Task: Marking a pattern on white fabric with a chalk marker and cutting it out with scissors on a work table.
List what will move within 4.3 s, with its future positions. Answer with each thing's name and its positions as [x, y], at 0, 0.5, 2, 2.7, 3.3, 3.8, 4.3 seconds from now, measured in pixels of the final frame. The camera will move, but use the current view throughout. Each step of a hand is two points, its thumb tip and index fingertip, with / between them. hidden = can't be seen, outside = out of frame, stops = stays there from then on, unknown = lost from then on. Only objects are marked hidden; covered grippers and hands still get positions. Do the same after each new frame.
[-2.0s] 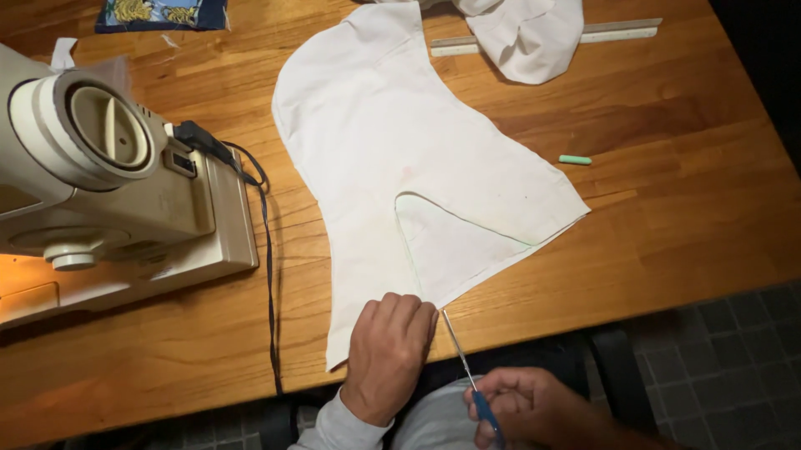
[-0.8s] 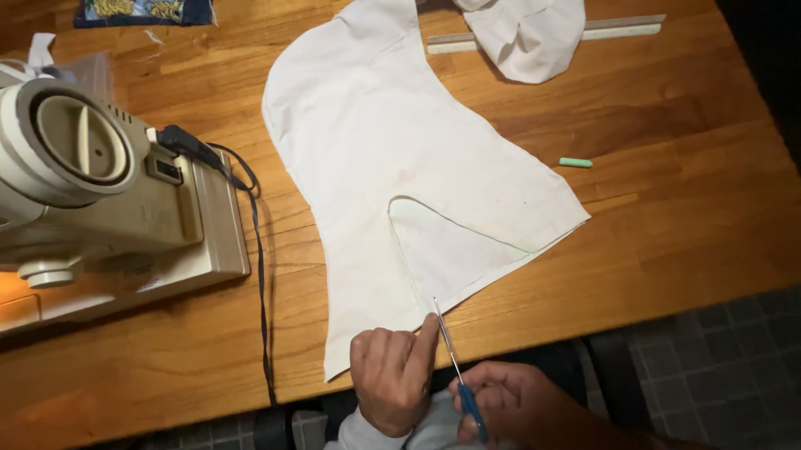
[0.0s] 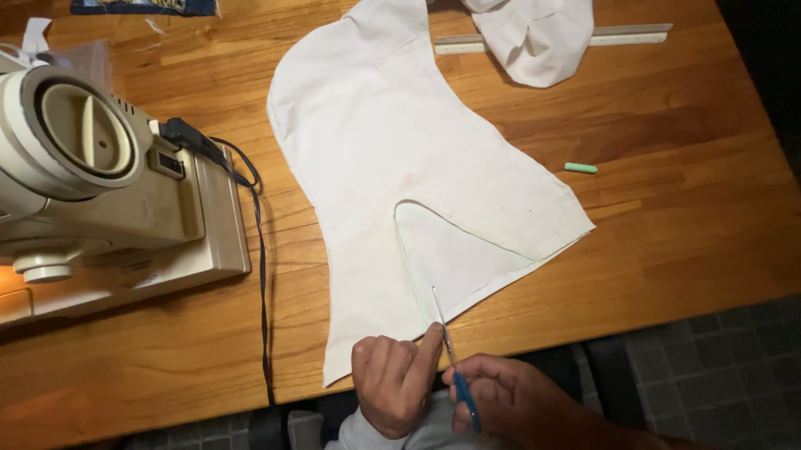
blue-handled scissors: [454, 366] [456, 367] [453, 344] [453, 334] [449, 324] [448, 314] [447, 303]
left hand: [431, 354]/[437, 327] [433, 349]/[436, 325] [435, 364]/[438, 340] [439, 360]/[440, 339] [441, 356]/[442, 341] [440, 352]/[440, 342] [457, 342]/[441, 341]
right hand: [463, 394]/[448, 389] [466, 396]/[451, 391] [456, 378]/[449, 365] [453, 369]/[442, 356] [449, 358]/[441, 347] [446, 347]/[440, 340] [447, 335]/[435, 325]

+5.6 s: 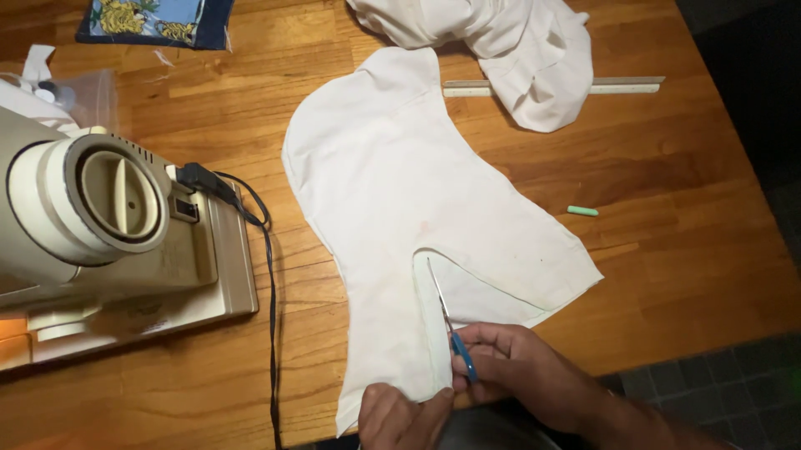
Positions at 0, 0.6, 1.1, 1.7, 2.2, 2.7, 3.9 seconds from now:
blue-handled scissors: [452, 331] [448, 329] [451, 324] [463, 345] [588, 314] [570, 387] [562, 418]
white hood-shaped fabric piece: [414, 225] [412, 220] [413, 222] [412, 228] [424, 228] [437, 221] [436, 219]
left hand: [450, 383]/[455, 385] [436, 380]/[453, 390] [443, 392]/[455, 394] [441, 389]/[446, 398] [439, 305]/[406, 245] [422, 327]/[413, 226] [505, 355]/[499, 354]
right hand: [454, 363]/[444, 363] [452, 359]/[444, 354] [453, 355]/[439, 349] [469, 369]/[456, 375] [595, 348]/[586, 325] [594, 430]/[577, 402] [601, 433]/[561, 441]

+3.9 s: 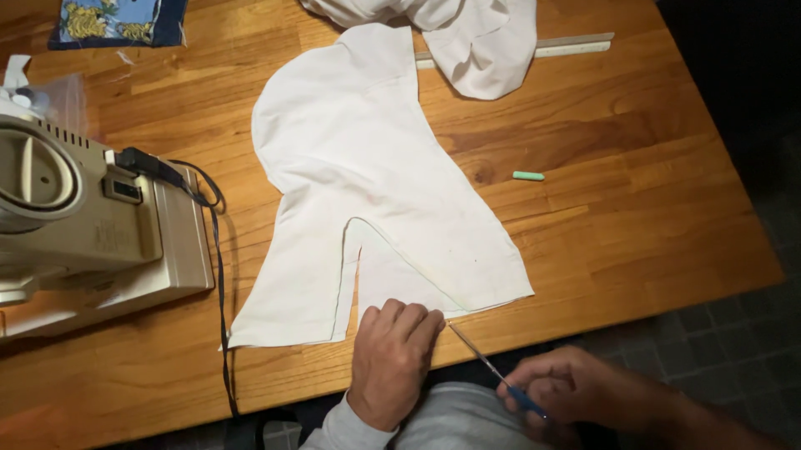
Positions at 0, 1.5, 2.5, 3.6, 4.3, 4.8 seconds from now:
blue-handled scissors: [503, 380] [483, 360] [470, 353] [446, 333] [438, 322] [432, 312]
white hood-shaped fabric piece: [372, 190] [371, 192] [362, 198] [356, 202] [351, 203] [347, 204]
triangular white fabric scrap: [394, 288] [394, 288] [382, 298] [372, 305] [366, 310] [357, 308]
left hand: [441, 319]/[437, 318] [431, 342]/[440, 321] [438, 344]/[439, 327] [431, 351]/[438, 333] [436, 355]/[437, 338] [442, 351]/[434, 342]
right hand: [533, 391]/[506, 404] [501, 380]/[487, 383] [492, 359]/[473, 374] [461, 356]/[444, 357] [452, 346]/[440, 341] [449, 337]/[436, 328]

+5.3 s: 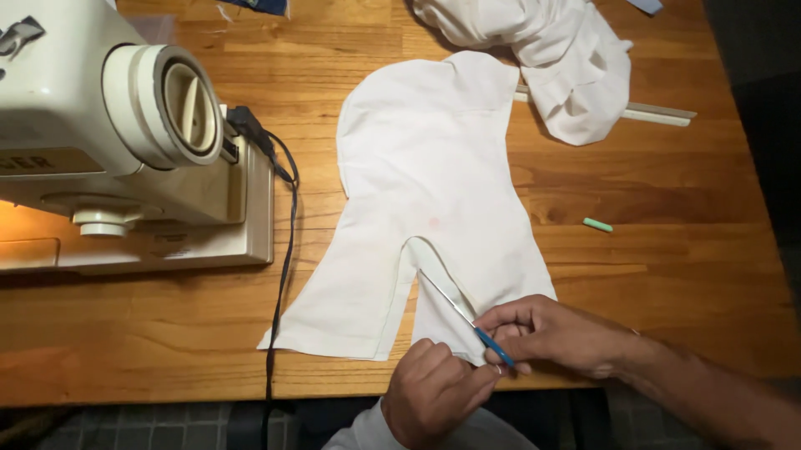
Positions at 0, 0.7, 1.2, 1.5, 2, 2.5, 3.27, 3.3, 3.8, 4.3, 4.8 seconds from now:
blue-handled scissors: [474, 326] [463, 317] [458, 308] [455, 303] [454, 301] [455, 293] [455, 295] [454, 296] [449, 297] [444, 300] [447, 311]
white hood-shaped fabric piece: [432, 212] [429, 214] [429, 214] [427, 217] [426, 215] [422, 216] [426, 213] [426, 214] [423, 215] [418, 223] [415, 228]
triangular white fabric scrap: [438, 321] [437, 323] [439, 324] [438, 324] [440, 321] [434, 316] [417, 309] [413, 310] [396, 318] [381, 311] [365, 304]
left hand: [497, 373]/[492, 374] [488, 363]/[483, 383] [493, 372]/[480, 389] [491, 375]/[483, 389] [487, 374]/[479, 391] [476, 363]/[468, 381] [400, 304]/[401, 305] [399, 303]/[399, 304] [413, 277]/[407, 267] [408, 283]/[405, 275] [394, 277]/[393, 269]
right hand: [490, 350]/[473, 343] [476, 344]/[463, 334] [476, 326]/[459, 329] [474, 322]/[457, 320] [478, 319]/[454, 316] [479, 312]/[453, 305] [480, 312]/[449, 309] [480, 312]/[448, 309] [474, 325]/[443, 313] [467, 330]/[436, 315] [477, 343]/[440, 327]

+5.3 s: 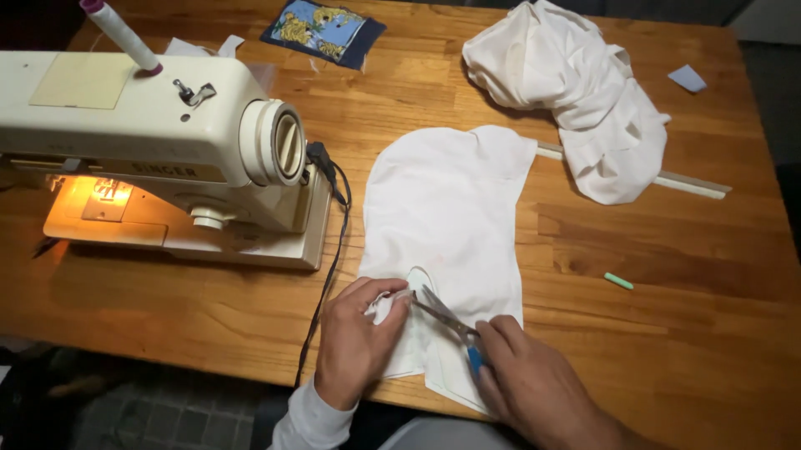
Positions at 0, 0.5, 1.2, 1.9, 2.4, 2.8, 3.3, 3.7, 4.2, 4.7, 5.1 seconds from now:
blue-handled scissors: [466, 333] [439, 316] [425, 318] [451, 325] [495, 280] [532, 287] [477, 397] [465, 373] [450, 342] [448, 343] [448, 333]
white hood-shaped fabric piece: [438, 255] [436, 254] [430, 258] [429, 256] [429, 256] [470, 263] [467, 265] [467, 260] [460, 261] stops
triangular white fabric scrap: [384, 306] [392, 336] [391, 340] [323, 352] [298, 334] [278, 319] stops
left hand: [406, 298]/[408, 288] [410, 318]/[408, 306] [411, 325]/[403, 311] [339, 323]/[328, 316] [291, 329]/[262, 320] [444, 342]/[426, 271] [452, 322]/[445, 321] [446, 310]/[445, 311] [440, 321]/[442, 315] stops
right hand: [478, 372]/[474, 339] [445, 351]/[448, 314] [432, 350]/[437, 314] [454, 368]/[461, 318] [480, 314]/[492, 266] [529, 319]/[525, 270] [487, 428]/[472, 433] [467, 393]/[454, 397] [446, 373]/[436, 363] [447, 378]/[436, 366] [444, 371]/[439, 358]

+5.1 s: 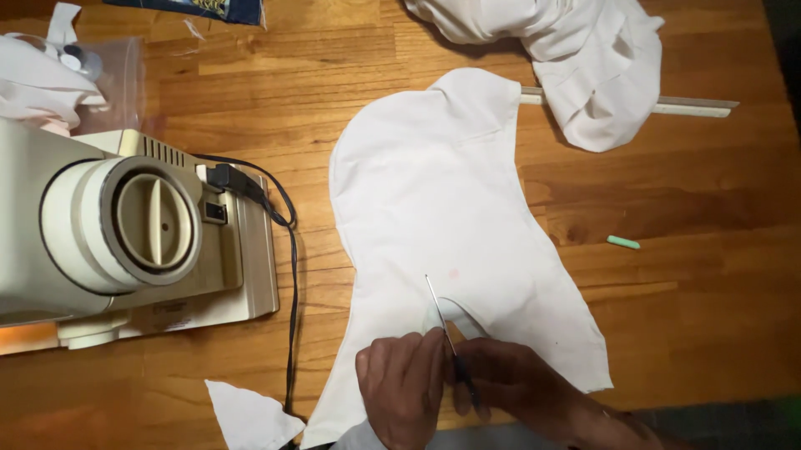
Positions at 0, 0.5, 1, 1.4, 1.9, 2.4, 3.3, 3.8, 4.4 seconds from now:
blue-handled scissors: [453, 351] [570, 414] [577, 386] [645, 294] [654, 279] [669, 293] stops
white hood-shaped fabric piece: [448, 260] [452, 259] [455, 238] [433, 235] [433, 235] [433, 235] [442, 235] [441, 232] [409, 214]
left hand: [438, 344]/[439, 334] [434, 360]/[418, 327] [433, 297]/[456, 253] [429, 300]/[435, 235] [409, 293]/[417, 274] [408, 299]/[417, 273] [451, 287]/[455, 278] [454, 268]/[453, 265] [374, 203]/[372, 192]
right hand: [457, 391]/[446, 373] [580, 447]/[535, 384] [566, 412]/[564, 350] [660, 330]/[669, 292] [679, 321]/[670, 288] [519, 353]/[518, 341] [543, 348]/[546, 344] [567, 329]/[588, 336] [513, 259]/[517, 237]

